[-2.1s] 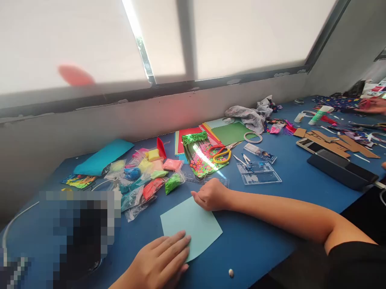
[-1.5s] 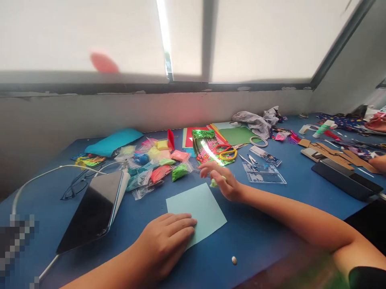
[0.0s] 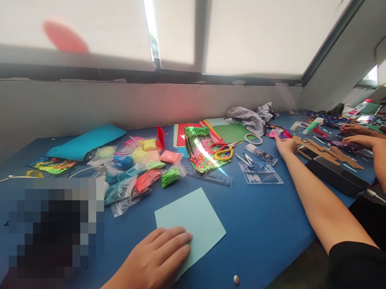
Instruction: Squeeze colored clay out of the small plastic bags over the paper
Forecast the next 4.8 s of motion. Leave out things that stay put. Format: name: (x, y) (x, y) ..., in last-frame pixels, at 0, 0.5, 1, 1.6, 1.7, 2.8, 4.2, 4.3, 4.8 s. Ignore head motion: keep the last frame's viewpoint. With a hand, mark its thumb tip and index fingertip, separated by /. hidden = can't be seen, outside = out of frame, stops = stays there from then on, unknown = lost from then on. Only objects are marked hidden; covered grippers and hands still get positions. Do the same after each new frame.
small plastic bag of magenta clay: (276, 134) (275, 126) (274, 116) (156, 218) (158, 215) (164, 211) (165, 224) stops

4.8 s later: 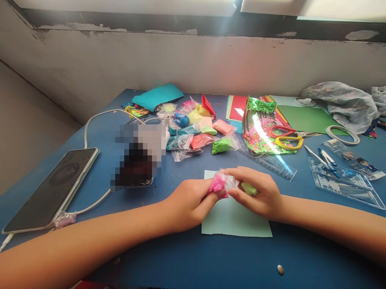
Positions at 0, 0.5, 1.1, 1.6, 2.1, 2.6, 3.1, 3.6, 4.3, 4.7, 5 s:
small plastic bag of magenta clay: (220, 185) (216, 188) (218, 189) (218, 193) (216, 187) (218, 178) (211, 183) (219, 190) (216, 204) (212, 189) (192, 197)
lump of pale green clay: (249, 189) (252, 202) (250, 195) (249, 200) (253, 195) (257, 184) (253, 190) (248, 200) (245, 224) (244, 226) (242, 226)
left hand: (221, 192)/(216, 204) (224, 195)/(218, 195) (223, 186)/(216, 198) (222, 201)/(221, 198) (222, 186)/(211, 201) (231, 181)/(220, 187) (223, 170)/(203, 190) (232, 192)/(213, 208) (226, 195)/(207, 213) (218, 187)/(211, 199) (208, 169)/(189, 203)
right hand: (229, 189)/(220, 176) (228, 200)/(220, 204) (226, 193)/(220, 197) (222, 203)/(212, 207) (226, 190)/(225, 196) (234, 174)/(233, 185) (231, 181)/(225, 187) (226, 197)/(229, 202) (228, 222)/(239, 235) (227, 222)/(236, 235) (226, 223)/(235, 233)

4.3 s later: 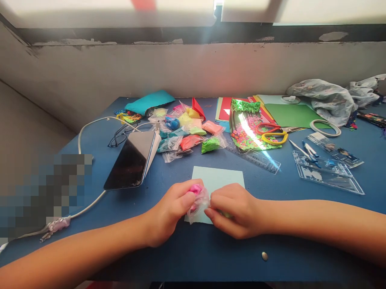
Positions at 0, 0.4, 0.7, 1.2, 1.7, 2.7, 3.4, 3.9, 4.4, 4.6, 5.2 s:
small plastic bag of magenta clay: (197, 197) (195, 185) (171, 194) (197, 199) (199, 189) (202, 206) (199, 187) (192, 175) (179, 156) (185, 158) (199, 167)
lump of pale green clay: (226, 214) (226, 217) (224, 217) (226, 207) (230, 194) (232, 204) (228, 185) (227, 166) stops
left hand: (204, 187)/(190, 207) (201, 183)/(195, 194) (189, 165)/(172, 198) (206, 179)/(197, 208) (216, 193)/(210, 196) (211, 207)/(201, 221) (207, 188)/(205, 204) (214, 176)/(206, 181) (187, 150)/(195, 156) (191, 150)/(200, 159) (206, 165)/(205, 168)
right hand: (209, 214)/(221, 225) (209, 213)/(219, 225) (208, 214)/(219, 224) (207, 221)/(212, 207) (214, 190)/(214, 194) (213, 203)/(213, 206) (218, 191)/(213, 183) (217, 165)/(210, 160) (214, 170)/(210, 170) (216, 166)/(211, 173) (220, 168)/(243, 191)

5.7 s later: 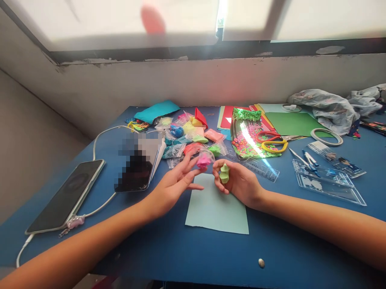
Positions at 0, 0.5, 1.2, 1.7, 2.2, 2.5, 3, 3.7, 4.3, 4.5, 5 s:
small plastic bag of magenta clay: (204, 161) (199, 168) stops
small plastic bag of pale green clay: (200, 139) (200, 139) (200, 139) (203, 138) (197, 137) (205, 215) (198, 201) (197, 201) (199, 200) stops
lump of pale green clay: (224, 173) (231, 166) hidden hidden hidden hidden (210, 194) (210, 195) (209, 189) stops
left hand: (193, 169)/(199, 150) (195, 187)/(204, 187) (199, 190)/(201, 184) (194, 188)/(196, 189) (189, 184)/(187, 183) (209, 229)/(210, 189) (195, 190)/(194, 195) (194, 189)/(195, 192) (192, 187)/(194, 196) (192, 188)/(194, 197) (194, 189)/(195, 193)
right hand: (225, 160)/(218, 168) (221, 155)/(223, 168) (206, 143)/(202, 143) (197, 132)/(196, 136) (194, 141)/(192, 147) (210, 228)/(191, 235) (189, 194)/(195, 207) (188, 199)/(193, 208) (192, 189)/(201, 203) (190, 188)/(201, 201) (191, 190)/(198, 200)

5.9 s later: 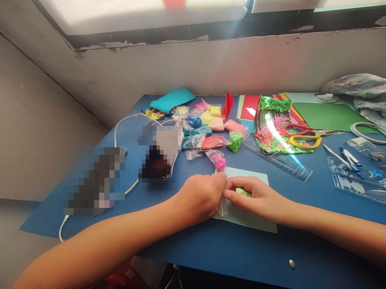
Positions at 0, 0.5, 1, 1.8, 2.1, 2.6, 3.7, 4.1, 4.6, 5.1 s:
small plastic bag of pale green clay: (223, 201) (224, 190) (224, 182) (230, 197) (231, 197) (231, 198) (229, 183) (225, 182) (229, 188) (224, 195)
lump of pale green clay: (242, 193) (246, 186) (251, 194) (249, 189) (249, 188) (250, 188) (248, 196) (250, 206) (252, 197) (254, 189)
left hand: (219, 188)/(222, 194) (237, 205)/(230, 178) (237, 199)/(223, 190) (234, 192)/(222, 200) (234, 191)/(222, 199) (241, 188)/(223, 199) (223, 200)/(212, 205) (225, 205)/(211, 209) (244, 223)/(237, 171) (243, 212)/(237, 166)
right hand: (218, 193)/(227, 204) (225, 185)/(232, 197) (230, 190)/(236, 200) (229, 187)/(230, 198) (230, 185)/(233, 199) (227, 187)/(230, 201) (232, 190)/(236, 205) (236, 194)/(243, 214) (239, 186)/(237, 200) (231, 185)/(236, 190)

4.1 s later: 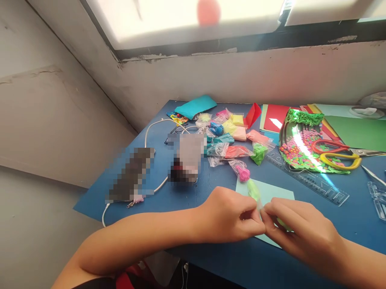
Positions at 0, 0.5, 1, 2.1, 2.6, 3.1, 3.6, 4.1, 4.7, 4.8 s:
small plastic bag of pale green clay: (255, 195) (259, 202) (254, 208) (246, 196) (249, 199) (249, 200) (248, 201) (253, 205) stops
lump of pale green clay: (283, 224) (285, 215) (287, 207) (289, 205) (284, 201) (281, 202) (279, 200) (280, 202) stops
left hand: (252, 217)/(240, 219) (276, 239)/(270, 187) (273, 228)/(269, 181) (270, 214)/(254, 182) (269, 216)/(255, 185) (268, 217)/(255, 188) (263, 209)/(252, 186) (270, 220)/(252, 188) (269, 221)/(251, 203) (270, 222)/(252, 204)
right hand: (268, 209)/(274, 230) (271, 202)/(268, 215) (261, 199)/(266, 205) (271, 202)/(255, 204) (265, 195)/(262, 205) (260, 197)/(264, 209) (260, 201)/(260, 209) (260, 201)/(264, 214) (262, 206)/(268, 220) (263, 207)/(269, 221)

